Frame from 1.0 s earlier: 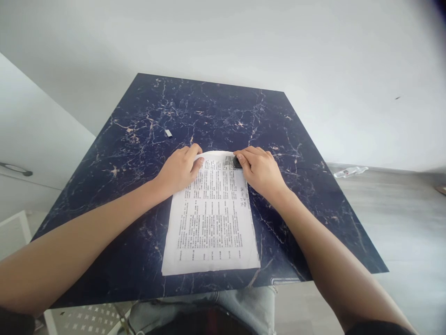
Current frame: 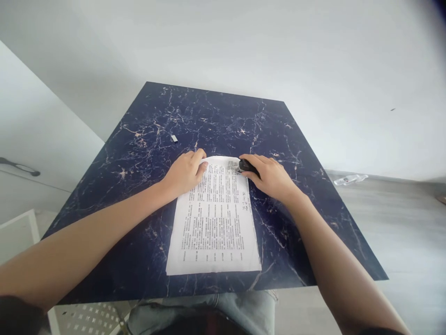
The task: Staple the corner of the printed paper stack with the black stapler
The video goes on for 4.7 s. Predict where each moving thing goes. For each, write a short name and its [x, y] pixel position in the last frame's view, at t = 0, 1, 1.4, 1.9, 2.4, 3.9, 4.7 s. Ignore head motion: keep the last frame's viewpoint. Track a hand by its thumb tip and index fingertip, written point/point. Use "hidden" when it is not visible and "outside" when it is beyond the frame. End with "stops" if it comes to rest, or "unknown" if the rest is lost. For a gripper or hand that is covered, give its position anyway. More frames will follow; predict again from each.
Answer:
printed paper stack: [215, 214] [223, 208] [229, 213] [227, 209] stops
black stapler: [249, 167] [263, 155] [214, 181] [220, 181] [219, 180] [247, 156] [219, 180]
left hand: [205, 164]/[206, 162] [217, 187]/[224, 178] [202, 170]/[212, 152] [192, 151]/[200, 153] [188, 145]/[199, 153] [191, 157]/[193, 153] [210, 174]/[215, 169]
right hand: [246, 168]/[239, 160] [262, 161]/[263, 155] [223, 187]/[219, 175] [244, 163]/[233, 164] [237, 174]/[229, 171] [250, 162]/[255, 162] [223, 192]/[231, 182]

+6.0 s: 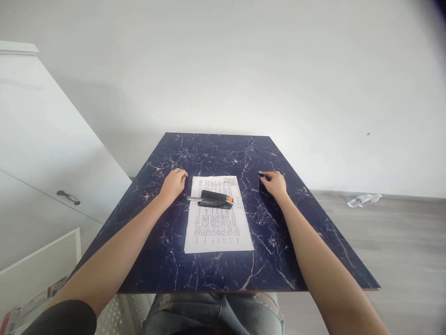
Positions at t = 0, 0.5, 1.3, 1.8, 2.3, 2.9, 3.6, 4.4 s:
black stapler: [215, 199] [215, 199] [216, 199] [220, 196] [220, 196] [220, 197] [221, 202] [225, 204]
strip of staples: [186, 174] [185, 175] [197, 186] [201, 190] [200, 192] hidden hidden hidden
left hand: [184, 178]/[189, 178] [180, 180]/[187, 176] [196, 187]/[202, 189] [202, 195]/[209, 187] [203, 196]/[208, 193] [195, 201]/[205, 193] [210, 205]/[218, 198] [195, 182]/[193, 174]
right hand: [263, 178]/[261, 174] [265, 179]/[262, 174] [219, 207]/[215, 195] [224, 202]/[221, 193] [224, 202]/[221, 193] [226, 204]/[221, 194] [222, 208]/[215, 194] [230, 207]/[228, 204]

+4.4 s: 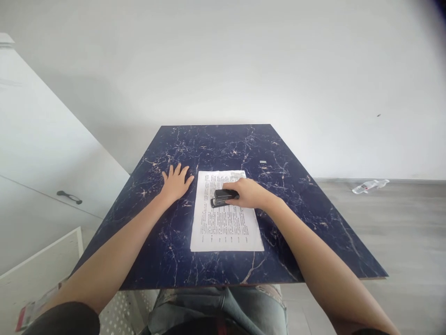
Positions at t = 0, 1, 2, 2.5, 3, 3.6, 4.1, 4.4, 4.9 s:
printed paper stack: [225, 211] [269, 212] [269, 212] [231, 215] [171, 218] stops
black stapler: [224, 197] [270, 197] [272, 198] [230, 200] [184, 202] stops
strip of staples: [263, 162] [263, 162] [263, 162] [263, 162] [263, 162] [248, 162] [203, 164] [177, 166] [177, 166]
left hand: [193, 176]/[190, 168] [191, 176]/[187, 167] [172, 168]/[170, 164] [143, 170]/[134, 177] stops
right hand: [229, 200]/[227, 198] [294, 162]/[296, 171] [278, 191]/[265, 184] [229, 209]/[213, 195] [180, 180]/[179, 177] [246, 163]/[243, 162] unknown

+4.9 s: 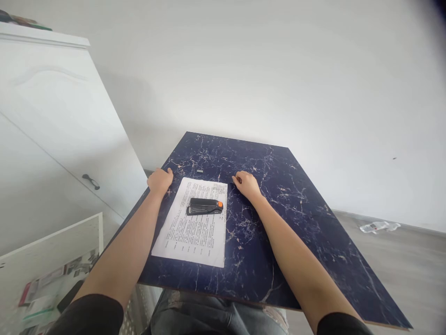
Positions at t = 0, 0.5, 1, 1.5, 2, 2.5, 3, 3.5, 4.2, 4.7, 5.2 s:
printed paper stack: [195, 221] [195, 221] [239, 234] [238, 232] [238, 232] [242, 223] [239, 227] stops
black stapler: [204, 207] [198, 205] [240, 217] [278, 193] [274, 202] [272, 203] [272, 200] [267, 198] [264, 198] stops
left hand: [169, 169]/[160, 173] [170, 169]/[159, 174] [170, 168]/[160, 170] [237, 201]/[238, 187] [230, 194]/[241, 191] [230, 190]/[243, 186] [230, 191]/[241, 189] stops
right hand: [234, 176]/[235, 182] [197, 214]/[194, 204] [239, 223]/[232, 212] [279, 196]/[277, 191] [277, 203]/[271, 199] [272, 202]/[264, 197] [270, 191]/[263, 192] [264, 190]/[259, 190] [261, 191]/[254, 190] stops

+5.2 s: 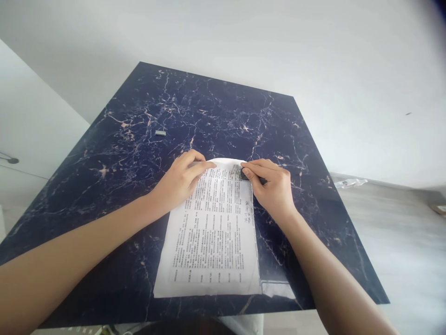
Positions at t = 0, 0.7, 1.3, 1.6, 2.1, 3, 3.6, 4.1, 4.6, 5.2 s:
printed paper stack: [210, 228] [207, 229] [213, 232] [219, 233] [226, 238] stops
black stapler: [249, 175] [248, 176] [258, 171] [269, 165] [268, 159] [212, 182] [218, 183] [216, 182] [219, 172] [234, 166]
left hand: [203, 171]/[219, 167] [203, 171]/[218, 168] [203, 171]/[217, 167] [203, 173]/[217, 169] [210, 191]/[215, 180] [192, 161]/[208, 157] [170, 137]/[197, 148] [169, 138]/[196, 148] [190, 149]/[207, 154] [176, 144]/[183, 143]
right hand: [249, 168]/[237, 167] [245, 171]/[234, 172] [257, 177]/[250, 163] [268, 171]/[265, 160] [275, 169]/[274, 161] [218, 197]/[214, 176] [237, 188]/[226, 179] [222, 197]/[217, 183] [234, 192]/[211, 186] [243, 180]/[233, 168]

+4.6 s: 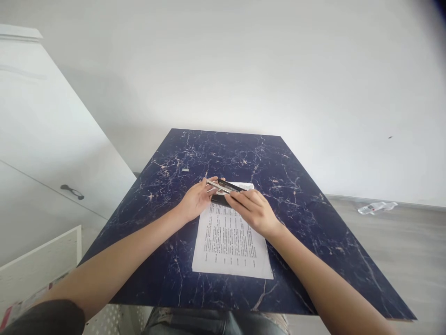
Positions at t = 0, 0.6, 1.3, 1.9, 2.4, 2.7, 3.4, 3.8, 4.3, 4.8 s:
black stapler: [229, 194] [239, 188] [228, 202] [227, 204] [227, 204] [227, 204] [230, 199] [234, 196] stops
strip of staples: hidden [202, 179] [226, 209] [241, 191] [286, 179] stops
strip of staples: [185, 169] [185, 169] [185, 169] [185, 169] [186, 172] [193, 171] [205, 177] [213, 192] stops
left hand: [208, 176]/[219, 179] [200, 174]/[204, 174] [224, 210]/[221, 211] [215, 196]/[216, 200] [184, 174]/[187, 171] [194, 174]/[193, 173] [206, 178]/[209, 174] [215, 193]/[219, 191] stops
right hand: [239, 202]/[222, 198] [244, 194]/[235, 186] [227, 213]/[222, 197] [243, 195]/[239, 190] [287, 180]/[288, 179] [289, 173]/[288, 172] [233, 204]/[225, 191] [237, 201]/[229, 188] stops

